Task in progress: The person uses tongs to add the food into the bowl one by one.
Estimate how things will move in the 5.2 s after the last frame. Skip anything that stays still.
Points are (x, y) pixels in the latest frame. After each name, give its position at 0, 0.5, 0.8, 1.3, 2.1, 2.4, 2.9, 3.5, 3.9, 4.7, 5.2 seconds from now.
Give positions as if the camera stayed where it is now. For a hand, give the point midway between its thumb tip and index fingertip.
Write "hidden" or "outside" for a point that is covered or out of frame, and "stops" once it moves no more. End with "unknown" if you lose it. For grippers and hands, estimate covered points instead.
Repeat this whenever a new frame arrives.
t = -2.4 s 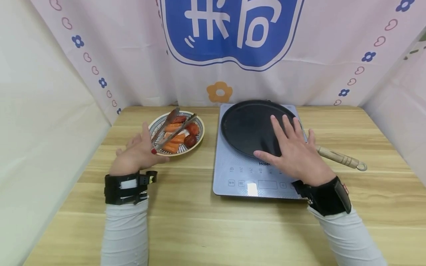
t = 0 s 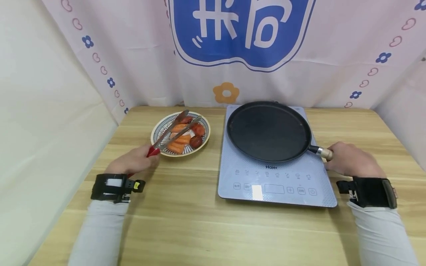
metal tongs with red handles: (157, 146) (148, 135) (136, 128) (127, 125) (139, 124) (143, 128) (139, 130) stops
left hand: (154, 155) (140, 145) (123, 137) (112, 130) (122, 130) (126, 136) stops

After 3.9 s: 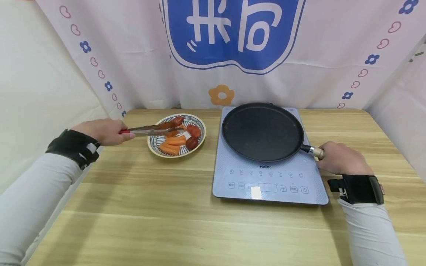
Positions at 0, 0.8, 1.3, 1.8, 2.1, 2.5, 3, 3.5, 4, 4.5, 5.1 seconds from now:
metal tongs with red handles: (134, 131) (134, 131) (134, 132) (134, 132) (133, 132) (132, 132) (131, 131) (130, 129) (129, 126) (130, 123) (131, 118)
orange salmon slice: (174, 130) (175, 130) (174, 130) (174, 129) (174, 130) (174, 130) (174, 129) (174, 127) (173, 125) (175, 122) (178, 117)
left hand: (124, 139) (123, 139) (121, 139) (120, 139) (120, 139) (119, 139) (118, 139) (117, 137) (115, 135) (116, 131) (116, 127)

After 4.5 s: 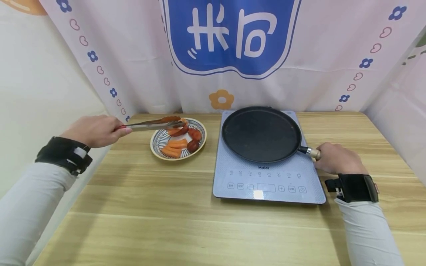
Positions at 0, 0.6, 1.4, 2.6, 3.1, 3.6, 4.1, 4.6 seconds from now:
metal tongs with red handles: (134, 127) (136, 122) (148, 112) (175, 107) (192, 108) (201, 113) (202, 118) (203, 119)
orange salmon slice: (176, 125) (180, 120) (192, 114) (218, 112) (234, 116) (241, 122) (240, 128) (240, 129)
left hand: (121, 134) (121, 130) (131, 120) (158, 115) (175, 115) (184, 119) (185, 124) (185, 127)

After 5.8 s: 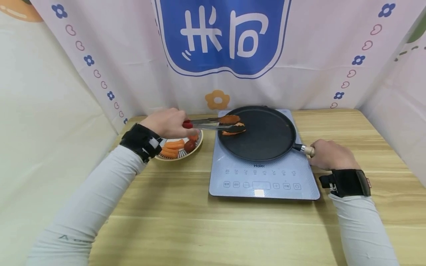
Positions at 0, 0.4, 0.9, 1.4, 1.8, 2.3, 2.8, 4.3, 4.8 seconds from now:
metal tongs with red handles: (199, 124) (198, 120) (185, 122) (170, 125) (162, 127) (154, 131) (148, 134) (141, 138) (141, 139)
left hand: (184, 131) (181, 131) (168, 134) (155, 135) (147, 137) (140, 142) (133, 144) (126, 148) (126, 150)

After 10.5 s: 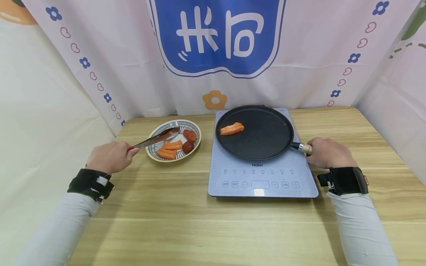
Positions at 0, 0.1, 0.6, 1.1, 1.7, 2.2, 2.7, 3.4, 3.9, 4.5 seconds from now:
dark red chicken wing: (172, 131) (172, 131) (172, 131) (172, 132) (172, 130) (174, 130) (174, 129) (175, 127) (177, 126) (179, 125)

